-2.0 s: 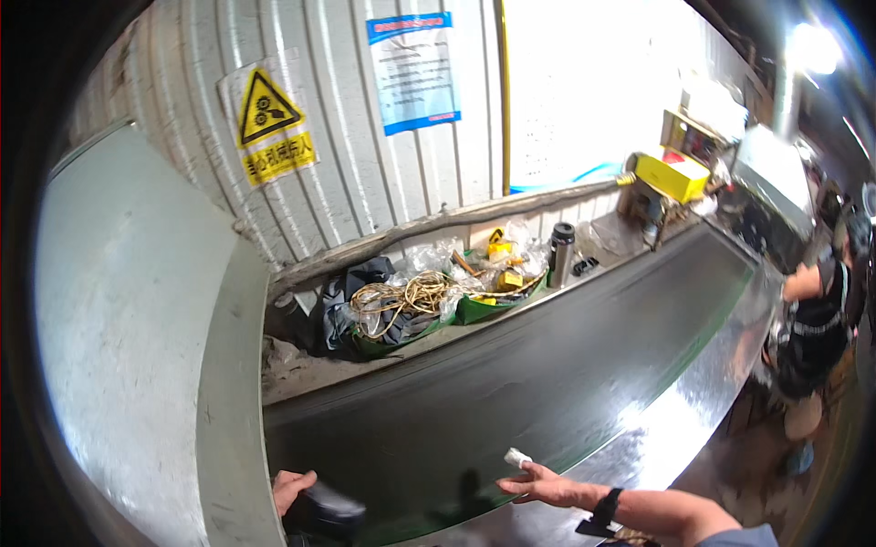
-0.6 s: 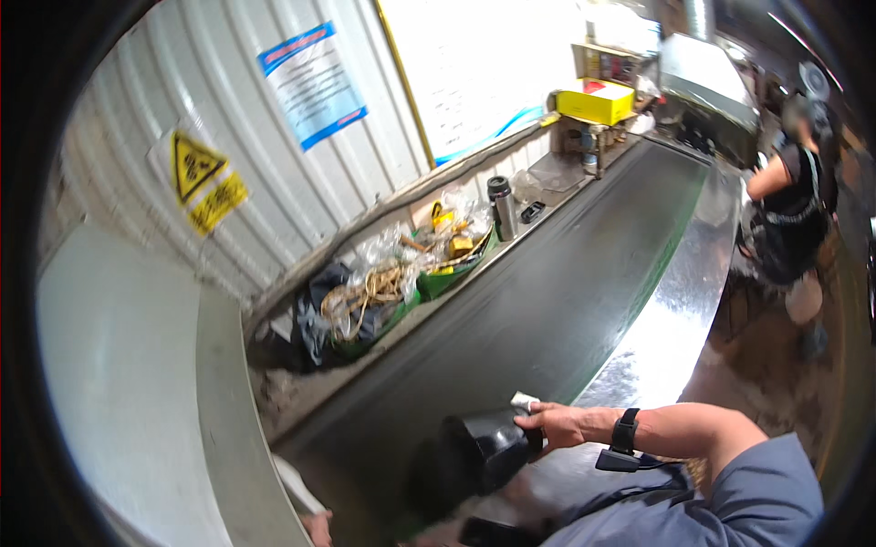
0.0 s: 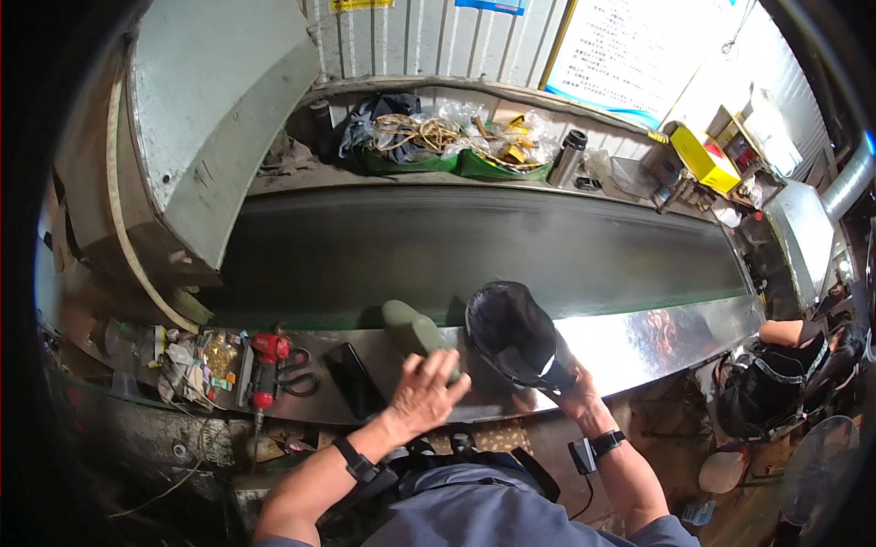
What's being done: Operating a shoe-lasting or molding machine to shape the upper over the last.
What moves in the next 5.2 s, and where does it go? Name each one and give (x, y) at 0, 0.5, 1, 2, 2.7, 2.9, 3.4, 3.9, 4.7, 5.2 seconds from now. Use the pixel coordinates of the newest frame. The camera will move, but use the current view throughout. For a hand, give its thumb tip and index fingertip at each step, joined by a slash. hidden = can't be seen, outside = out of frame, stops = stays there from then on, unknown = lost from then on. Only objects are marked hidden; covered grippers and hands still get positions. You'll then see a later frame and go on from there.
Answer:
black leather shoe upper: (517, 336) (482, 396) (479, 393) (441, 457) outside hidden outside outside outside outside
green plastic shoe last: (419, 338) (436, 334) (458, 386) (515, 503) outside outside outside outside outside outside
left hand: (447, 397)/(463, 380) (434, 329)/(452, 342) (424, 339)/(417, 349) (376, 415)/(361, 411) unknown
right hand: (574, 351)/(553, 350) (537, 445)/(543, 411) (505, 452)/(530, 394) (454, 427)/(451, 394) outside outside outside stops

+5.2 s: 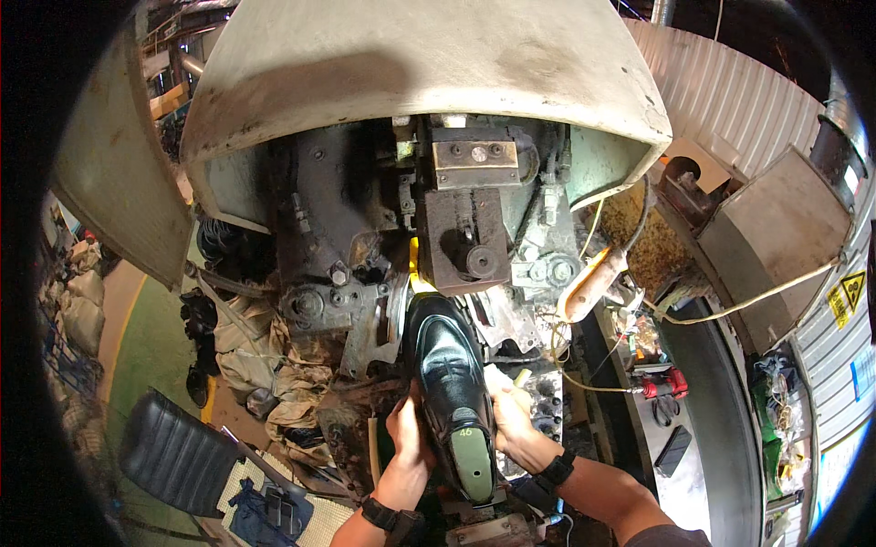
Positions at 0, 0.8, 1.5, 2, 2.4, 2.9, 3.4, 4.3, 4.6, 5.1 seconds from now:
black leather shoe upper: (448, 379) (449, 377) (443, 376) (446, 376) (444, 372) (448, 384) (456, 395) (480, 404) (484, 406) (469, 408)
green plastic shoe last: (471, 461) (470, 461) (463, 464) (461, 463) (452, 455) (437, 428) (427, 425) (425, 430) (424, 428) (438, 431)
right hand: (483, 379)/(479, 379) (480, 371)/(472, 368) (481, 363)/(472, 365) (484, 372)/(475, 375) (537, 441)/(530, 434) (539, 437)/(533, 435) (523, 440)/(520, 440) (548, 450)/(550, 446) (536, 434)/(549, 427) (561, 426)/(559, 410)

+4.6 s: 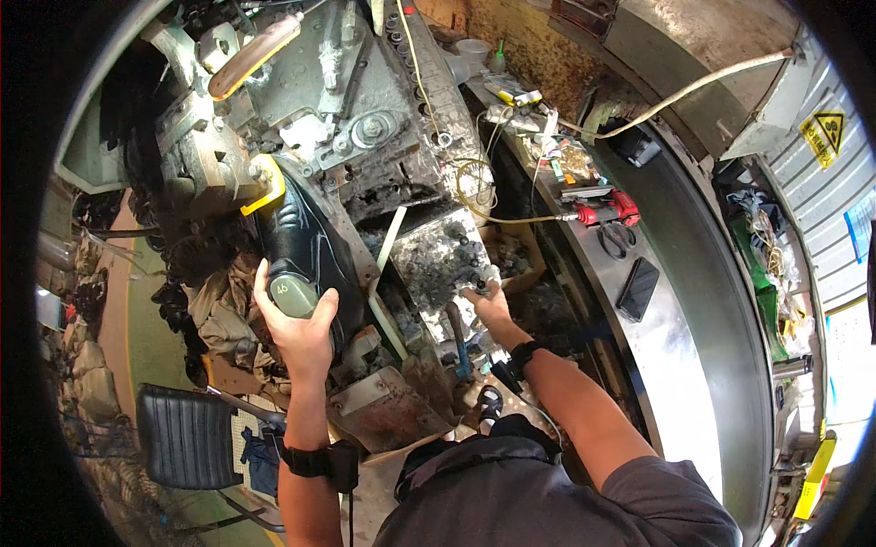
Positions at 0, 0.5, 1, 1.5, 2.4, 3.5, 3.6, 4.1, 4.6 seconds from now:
black leather shoe upper: (302, 246) (286, 252) (296, 241) (307, 240) (585, 405) (760, 485) stops
green plastic shoe last: (293, 297) (307, 296) (325, 296) (341, 301) (567, 355) hidden hidden hidden hidden
black leather shoe upper: (634, 145) (634, 145) (634, 145) (634, 145) (634, 145) (634, 145) (634, 145) (651, 191) (667, 317)
left hand: (327, 291)/(268, 261) (335, 295)/(270, 266) (266, 336)/(281, 316) (281, 325)/(286, 315) (443, 280)/(465, 279) (674, 294)/(668, 281) (670, 256)/(670, 248) (679, 215)/(672, 208) (646, 172)/(644, 154)
right hand: (463, 289)/(484, 280) (435, 260)/(433, 243) (308, 334)/(334, 271) (318, 343)/(341, 295) (605, 428)/(644, 354) (635, 395)/(648, 378) (642, 397)/(647, 387) (712, 358)/(698, 358) (695, 342)/(676, 370)

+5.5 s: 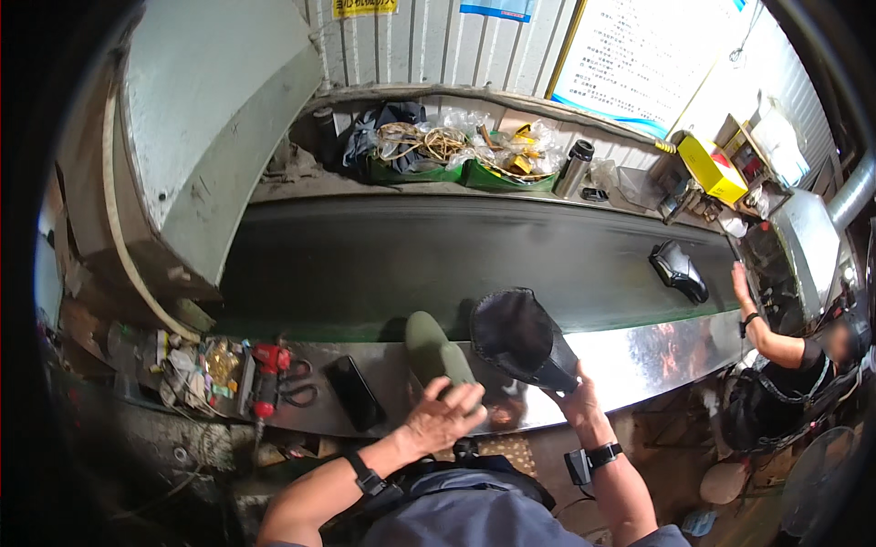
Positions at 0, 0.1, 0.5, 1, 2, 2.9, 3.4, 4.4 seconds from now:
black leather shoe upper: (521, 339) (523, 343) (480, 409) (469, 406) (456, 445) outside outside outside
green plastic shoe last: (438, 358) (463, 378) (442, 340) (514, 440) (524, 510) outside outside outside
left hand: (466, 418)/(478, 413) (494, 439)/(510, 433) (447, 341)/(453, 354) (428, 343)/(426, 353) (413, 393)/(380, 393) unknown
right hand: (573, 370)/(554, 360) (579, 370)/(561, 362) (524, 473)/(525, 446) (508, 464)/(525, 410) (480, 427)/(439, 416) outside outside outside

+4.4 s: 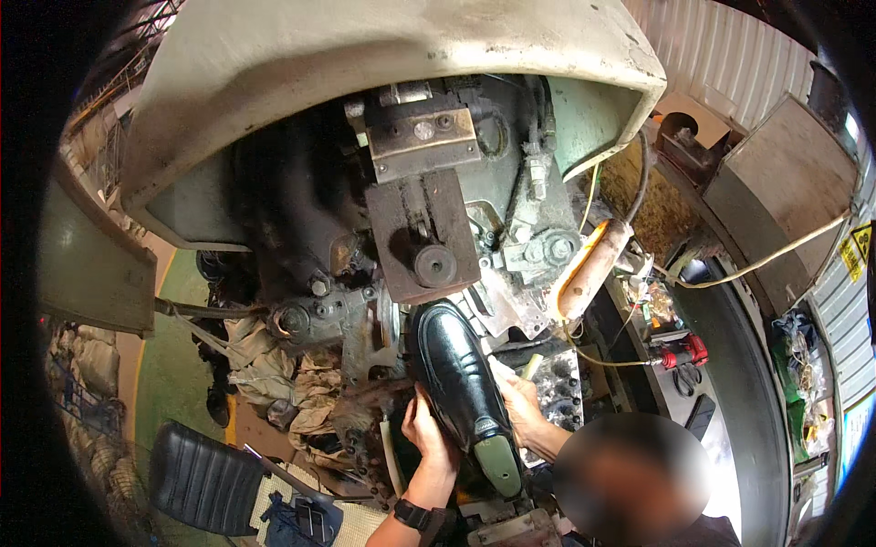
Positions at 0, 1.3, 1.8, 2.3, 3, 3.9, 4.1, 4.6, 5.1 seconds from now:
black leather shoe upper: (457, 376) (427, 362) (435, 363) (431, 361) (430, 380) (458, 388) (455, 384) (455, 371) (459, 365)
green plastic shoe last: (497, 464) (463, 457) (460, 436) (434, 417) (423, 417) (420, 414) (426, 413) (450, 415) (469, 410)
left hand: (416, 386)/(433, 383) (335, 474)/(336, 474) (504, 434)/(458, 388) (487, 424)/(453, 383) (479, 420)/(443, 381) (479, 425)/(443, 389) (480, 424)/(444, 390) (504, 432)/(456, 392) (410, 429)/(424, 407)
right hand: (492, 373)/(481, 372) (575, 432)/(579, 432) (584, 418)/(588, 420) (554, 427)/(546, 421) (643, 414)/(637, 414) (622, 411)/(616, 406) (600, 411)/(594, 407) (555, 405)/(548, 405) (473, 467)/(507, 415)

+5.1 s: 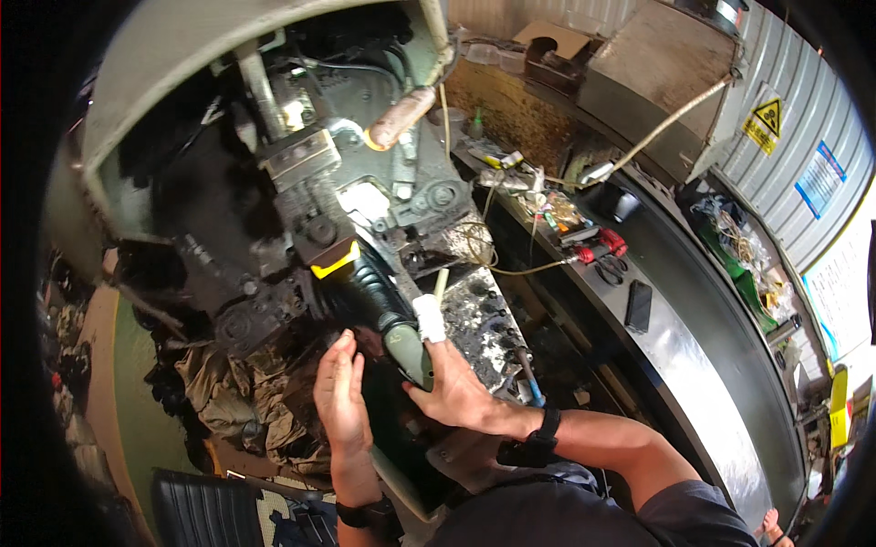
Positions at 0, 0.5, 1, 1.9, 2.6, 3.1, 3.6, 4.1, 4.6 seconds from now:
black leather shoe upper: (375, 301) (382, 385) (615, 373) (783, 444) stops
green plastic shoe last: (407, 353) (447, 416) (618, 364) hidden hidden hidden hidden hidden hidden
black leather shoe upper: (615, 204) (615, 204) (615, 204) (615, 204) (632, 221) (683, 357) (708, 372) (720, 381) (667, 375)
green plastic shoe last: (595, 175) (595, 175) (595, 175) (595, 175) hidden hidden (636, 228) (706, 345) (697, 378)
left hand: (335, 358)/(345, 337) (305, 344)/(341, 325) (598, 329)/(597, 327) (662, 312)/(657, 310) (652, 245)/(650, 232) (642, 216)/(644, 192) (636, 242)/(650, 221) (685, 397)/(700, 397) (682, 323)/(674, 328)
right hand: (411, 387)/(425, 325) (508, 463)/(488, 390) (693, 388)/(696, 364) (662, 381)/(661, 376) (719, 391)/(710, 394) (705, 395)/(703, 395) (720, 403)/(722, 403) (739, 414)/(727, 411) (676, 412)/(699, 395)

